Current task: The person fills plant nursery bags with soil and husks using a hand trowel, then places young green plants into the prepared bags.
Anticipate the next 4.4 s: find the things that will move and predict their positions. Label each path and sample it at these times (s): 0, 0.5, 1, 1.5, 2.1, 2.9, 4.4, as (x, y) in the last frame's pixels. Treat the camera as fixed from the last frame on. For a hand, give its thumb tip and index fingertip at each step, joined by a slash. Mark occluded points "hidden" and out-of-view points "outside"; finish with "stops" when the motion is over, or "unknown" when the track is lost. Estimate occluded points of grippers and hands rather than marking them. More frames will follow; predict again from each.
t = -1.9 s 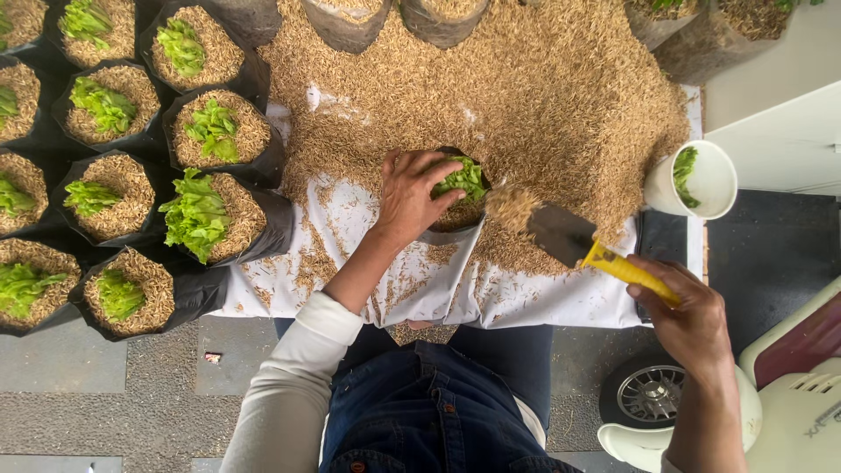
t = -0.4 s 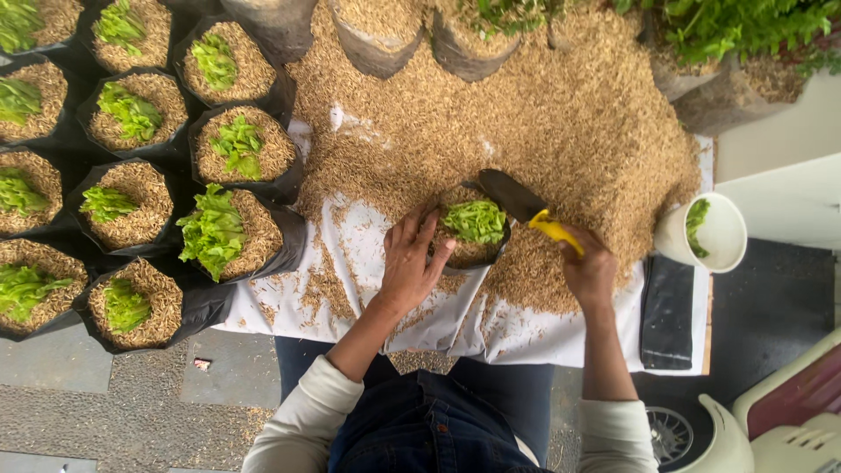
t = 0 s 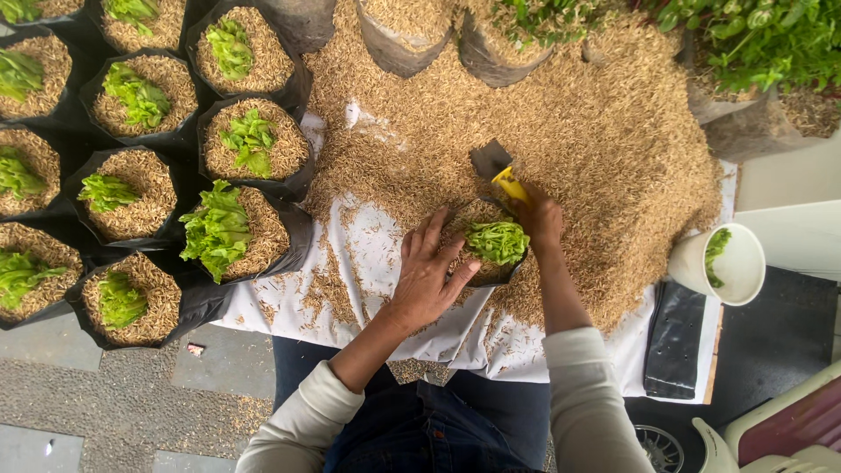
hand trowel with yellow handle: (503, 177) (563, 198) (566, 224) (561, 223) (570, 225) (564, 216) (559, 353)
left hand: (477, 262)/(468, 235) (476, 263)/(467, 240) (480, 266)/(465, 233) (473, 280)/(450, 244) (444, 266)/(440, 236) (441, 286)/(442, 257) (453, 267)/(453, 239)
right hand: (512, 201)/(519, 184) (581, 228)/(580, 205) (601, 236)/(598, 220) (591, 240)/(591, 222) (590, 253)/(590, 238) (579, 248)/(582, 229) (604, 402)/(594, 373)

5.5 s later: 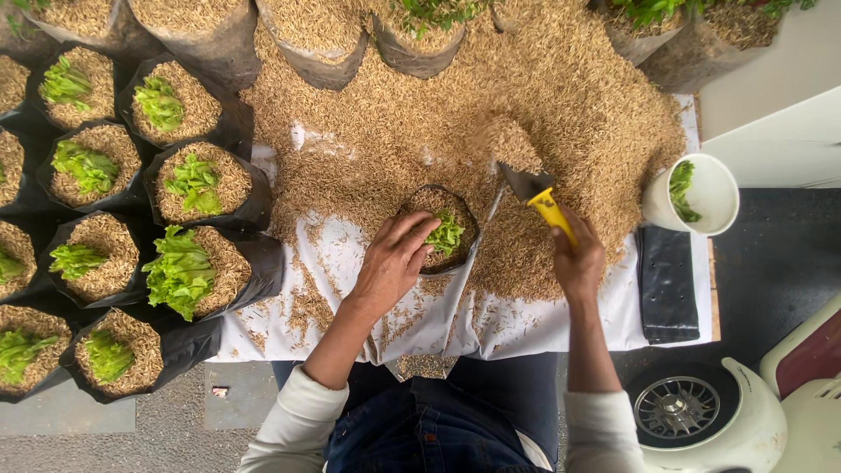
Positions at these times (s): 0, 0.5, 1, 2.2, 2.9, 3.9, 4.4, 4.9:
hand trowel with yellow handle: (540, 198) (530, 227) (567, 243) (527, 215) (563, 286) (487, 175) (540, 231) (547, 252)
left hand: (427, 245)/(440, 221) (431, 248)/(442, 222) (429, 222)/(428, 195) (416, 214)/(426, 192) (413, 283)/(410, 257) (384, 248)/(395, 231) (414, 213)/(426, 193) (407, 256)/(391, 227)
right hand: (557, 229)/(560, 209) (566, 259)/(557, 241) (595, 279)/(594, 258) (563, 244)/(554, 228) (612, 317)/(599, 292) (502, 204)/(503, 192) (576, 263)/(570, 249) (590, 283)/(580, 271)

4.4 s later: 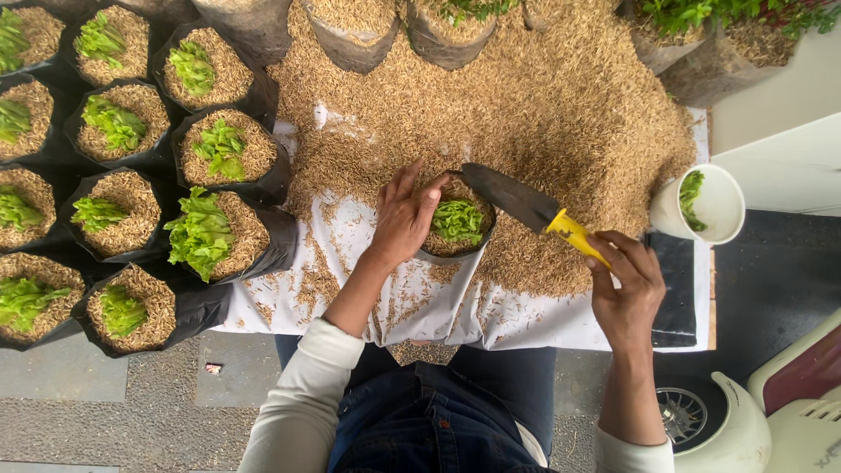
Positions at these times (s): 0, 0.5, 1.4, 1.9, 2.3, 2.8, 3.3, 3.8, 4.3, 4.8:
hand trowel with yellow handle: (556, 221) (562, 241) (553, 195) (509, 189) stops
black nursery bag with lettuce seedling: (453, 218) (453, 217) (454, 219) (451, 219) (385, 269) (210, 341) (218, 331) (214, 314) (223, 319) (223, 319)
black plastic nursery bag without plant: (675, 292) (675, 292) (675, 292) (675, 292) (675, 292) (675, 292) (675, 292) (675, 292) (675, 292) (633, 247)
left hand: (435, 193)/(446, 176) (425, 234)/(410, 206) (432, 237)/(422, 199) (414, 233)/(408, 207) (347, 281)/(342, 254) (194, 348)/(179, 334) (299, 338)/(220, 352) (292, 320)/(219, 332) (283, 347)/(251, 355) (361, 340)/(367, 336)
right hand: (589, 253)/(585, 238) (602, 271)/(594, 258) (580, 225)/(584, 212) (491, 210)/(498, 205) (451, 246)/(447, 246) (290, 301)/(290, 299) (264, 239)/(279, 234) (281, 220)/(275, 210) (334, 212)/(333, 212) (627, 263)/(660, 258)

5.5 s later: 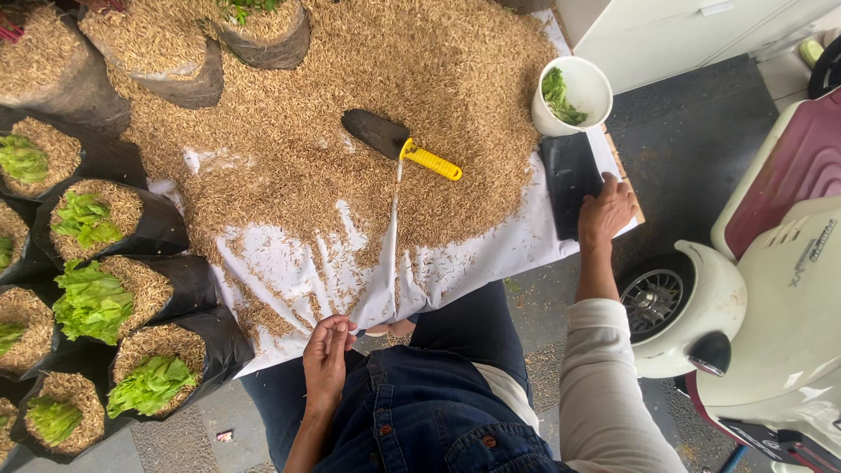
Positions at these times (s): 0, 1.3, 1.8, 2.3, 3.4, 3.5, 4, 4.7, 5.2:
hand trowel with yellow handle: (405, 148) (405, 148) (405, 148) (405, 148) (396, 154) (401, 151) (339, 238) (413, 177) (399, 117)
black plastic nursery bag without plant: (573, 184) (350, 289) (354, 262) (377, 272) (312, 284) (308, 290) (284, 304) (300, 208) (304, 176)
left hand: (341, 326)/(347, 320) (332, 277)/(319, 251) (341, 301)/(364, 297) (340, 296)/(332, 253) (295, 305)/(277, 260) (288, 312)/(269, 267) (263, 330)/(240, 284) (284, 236)/(265, 190) (291, 195)/(272, 154)
right hand: (591, 201)/(606, 175) (400, 267)/(387, 271) (380, 269)/(367, 228) (365, 272)/(366, 268) (416, 167)/(417, 156) (432, 166)/(424, 148) (370, 250)/(362, 234) (442, 193)/(437, 175) (421, 142)/(420, 120)

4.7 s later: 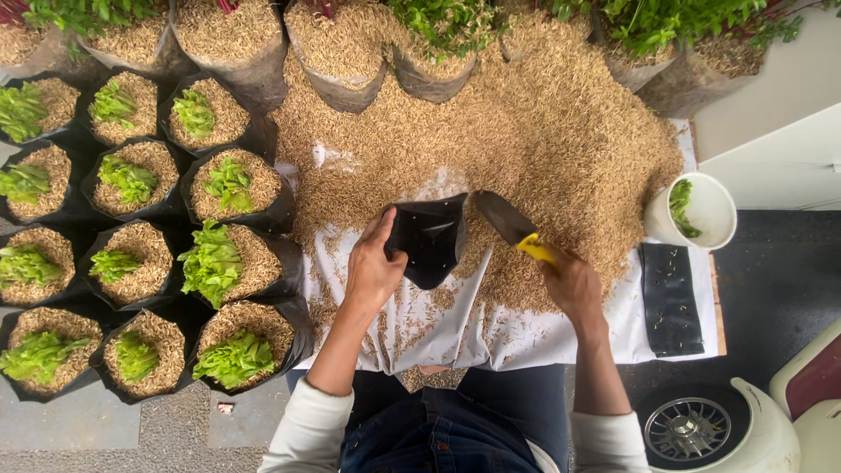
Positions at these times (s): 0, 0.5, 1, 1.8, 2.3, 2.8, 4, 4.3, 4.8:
hand trowel with yellow handle: (526, 240) (521, 180) (560, 196) (545, 243) (509, 181) (546, 196) (502, 231) (573, 229) (522, 185)
black plastic nursery bag without plant: (427, 239) (438, 213) (452, 209) (445, 216) (442, 216) (450, 214) (439, 232) stops
left hand: (394, 256)/(392, 211) (410, 221)/(406, 180) (425, 210)/(420, 172) (418, 222)/(413, 181) (415, 227)/(409, 185) (424, 221)/(418, 181) (411, 244)/(406, 201) (412, 243)/(403, 198) (415, 238)/(411, 195)
right hand: (542, 261)/(541, 243) (528, 206)/(534, 187) (588, 227)/(584, 200) (562, 270)/(562, 250) (516, 207)/(531, 198) (575, 228)/(587, 211) (542, 248)/(535, 237) (594, 258)/(605, 249) (539, 209)/(548, 203)

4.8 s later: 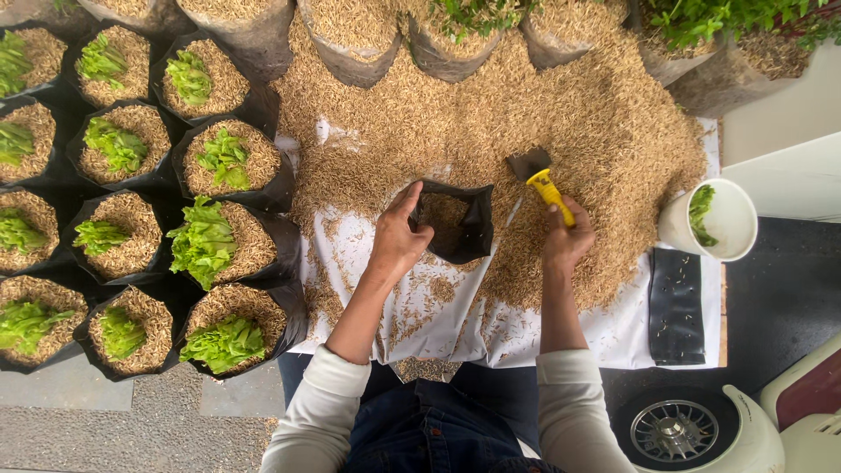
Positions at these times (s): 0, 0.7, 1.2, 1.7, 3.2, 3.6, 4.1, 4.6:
hand trowel with yellow handle: (537, 177) (527, 232) (551, 241) (519, 184) (490, 232) (569, 241) (545, 206) (546, 184)
left hand: (421, 228)/(419, 181) (427, 226)/(423, 182) (425, 228)/(422, 182) (423, 225)/(419, 180) (417, 238)/(430, 203) (429, 235)/(418, 202) (413, 239)/(427, 226) (418, 230)/(442, 213)
right hand: (553, 205)/(563, 199) (565, 267)/(566, 257) (577, 270)/(584, 261) (537, 213)/(547, 205) (527, 253)/(512, 249) (615, 280)/(626, 266) (563, 235)/(568, 230) (566, 216)/(575, 207)

